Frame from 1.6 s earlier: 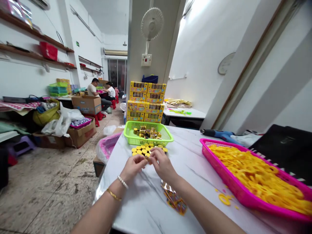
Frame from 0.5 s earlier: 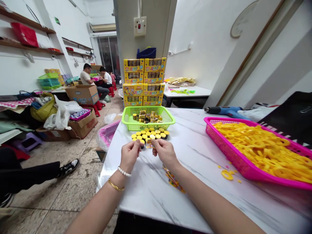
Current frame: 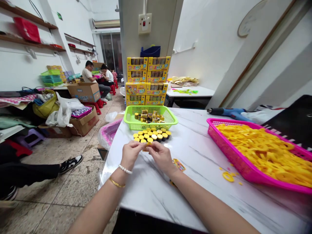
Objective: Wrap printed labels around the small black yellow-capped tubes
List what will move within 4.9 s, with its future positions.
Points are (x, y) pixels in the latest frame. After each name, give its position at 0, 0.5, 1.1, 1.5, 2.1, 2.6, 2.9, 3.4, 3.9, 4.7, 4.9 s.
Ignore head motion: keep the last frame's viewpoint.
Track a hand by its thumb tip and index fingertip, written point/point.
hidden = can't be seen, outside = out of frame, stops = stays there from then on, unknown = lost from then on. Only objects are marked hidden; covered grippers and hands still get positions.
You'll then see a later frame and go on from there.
black tube with yellow cap: hidden (151, 142) (150, 146) (154, 145) (151, 140) (151, 142) (150, 144) (153, 141) (152, 144) (144, 146) (145, 148)
yellow printed label sleeve: (146, 147) (141, 143) (140, 141) (142, 141) (144, 142) (143, 144) (143, 144) (144, 144) (145, 144) (143, 146) (144, 148)
left hand: (148, 143)/(145, 147) (140, 139)/(138, 141) (140, 138)/(136, 141) (141, 139)/(137, 140) (143, 143)/(140, 142) (144, 141)/(142, 143) (143, 141)/(141, 143) (143, 141)/(140, 142) (145, 141)/(144, 145) (150, 147)/(147, 141) (148, 145)/(147, 145)
right hand: (146, 147)/(146, 149) (150, 145)/(149, 142) (145, 150)/(149, 144) (153, 147)/(154, 144) (152, 141)/(151, 138) (151, 144)/(151, 140) (149, 146)/(151, 142) (155, 139)/(154, 139) (152, 143)/(153, 141) (148, 150)/(144, 140) (149, 150)/(147, 144)

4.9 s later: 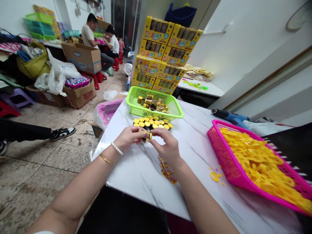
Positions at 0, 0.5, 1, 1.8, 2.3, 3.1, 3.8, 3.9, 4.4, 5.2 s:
black tube with yellow cap: hidden hidden hidden (143, 137) (152, 138) stops
yellow printed label sleeve: hidden hidden hidden hidden hidden (148, 131) (154, 131) (154, 131) (147, 143) (147, 147)
yellow printed label sleeve: hidden hidden hidden hidden hidden hidden (154, 139) (154, 140) (149, 148) (140, 149)
left hand: (151, 134)/(148, 132) (151, 133)/(147, 136) (149, 127)/(145, 141) (139, 124)/(138, 128) (142, 127)/(139, 129) (152, 134)/(150, 135) (150, 128)/(147, 134) (149, 128)/(147, 132) (148, 134)/(145, 137) (149, 139)/(145, 143)
right hand: (150, 138)/(150, 132) (146, 139)/(150, 137) (149, 141)/(150, 136) (142, 141)/(141, 136) (155, 143)/(156, 132) (153, 136)/(148, 133) (159, 131)/(159, 141) (159, 132)/(159, 141) (152, 143)/(147, 144) (150, 142)/(150, 144)

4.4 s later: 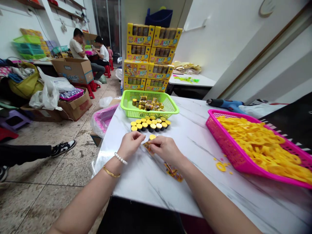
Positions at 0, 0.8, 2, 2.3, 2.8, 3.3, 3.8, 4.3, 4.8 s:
black tube with yellow cap: (153, 138) (153, 138) (153, 139) (153, 139) (152, 132) (152, 134) (153, 131) (144, 136) (147, 137)
yellow printed label sleeve: (147, 146) (148, 149) (149, 138) (145, 137) (143, 134) (144, 134) (151, 131) (143, 137) (145, 137)
yellow printed label sleeve: (150, 150) (141, 153) stops
left hand: (146, 136)/(144, 140) (148, 141)/(145, 145) (149, 135)/(146, 136) (145, 135)/(144, 135) (140, 133)/(140, 132) (142, 131)/(140, 132) (145, 130)/(141, 129) (152, 140)/(149, 133) (150, 137)/(148, 134)
right hand: (152, 144)/(147, 146) (149, 144)/(150, 146) (155, 133)/(155, 139) (153, 141)/(151, 134) (156, 131)/(154, 128) (153, 136)/(154, 131) (156, 134)/(160, 128) (149, 141)/(147, 133) (156, 140)/(152, 136)

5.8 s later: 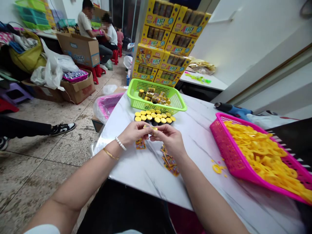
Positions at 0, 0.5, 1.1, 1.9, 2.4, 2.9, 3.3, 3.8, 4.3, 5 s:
left hand: (156, 129)/(153, 131) (156, 130)/(153, 127) (152, 123)/(147, 130) (155, 123)/(147, 133) (152, 122)/(144, 133) (153, 123)/(147, 132) (155, 122)/(148, 131) (151, 123)/(146, 132) (154, 125)/(146, 136) (155, 128)/(150, 127)
right hand: (153, 132)/(154, 130) (151, 133)/(153, 130) (150, 134)/(154, 129) (154, 133)/(152, 127) (148, 139)/(151, 135) (153, 134)/(157, 134) (148, 135)/(151, 128) (150, 135)/(149, 127) (149, 137)/(147, 130) (153, 133)/(154, 126)

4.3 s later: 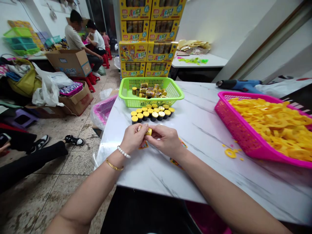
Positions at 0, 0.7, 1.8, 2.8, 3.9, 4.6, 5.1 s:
black tube with yellow cap: (146, 131) (147, 127) (148, 122) hidden hidden hidden hidden
black tube with yellow cap: hidden hidden hidden hidden (172, 111) (178, 113) (155, 121)
yellow printed label sleeve: (146, 131) (147, 127) (147, 123) hidden hidden hidden hidden
yellow printed label sleeve: (143, 144) (143, 144) (143, 144) (149, 132) (151, 131) (149, 129) (144, 124)
left hand: (149, 122)/(145, 135) (150, 125)/(147, 125) (142, 116)/(140, 128) (152, 130)/(146, 132) (151, 129)/(148, 129) (149, 127)/(145, 128) (144, 122)/(140, 123)
right hand: (147, 136)/(144, 128) (149, 131)/(150, 124) (151, 121)/(152, 116) (151, 130)/(152, 122) (148, 132)/(150, 139) (176, 114)/(177, 110) (156, 122)/(153, 119)

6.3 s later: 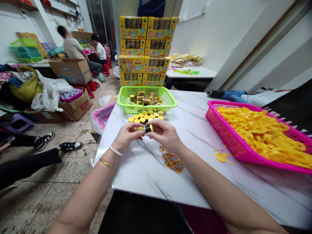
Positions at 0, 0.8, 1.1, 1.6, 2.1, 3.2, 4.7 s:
black tube with yellow cap: (148, 129) (139, 130) (142, 131) (142, 134) (142, 135) hidden hidden
yellow printed label sleeve: (140, 129) (139, 130) (142, 131) (144, 134) (145, 135) hidden hidden
left hand: (146, 131)/(144, 127) (147, 131)/(144, 129) (145, 127)/(143, 132) (147, 130)/(145, 132) (144, 124)/(145, 133) (152, 137)/(147, 140) (143, 132)/(141, 135)
right hand: (147, 134)/(147, 124) (144, 135)/(146, 130) (145, 135)/(145, 128) (147, 131)/(146, 131) (147, 132)/(147, 126) (164, 121)/(168, 121) (150, 128)/(150, 126)

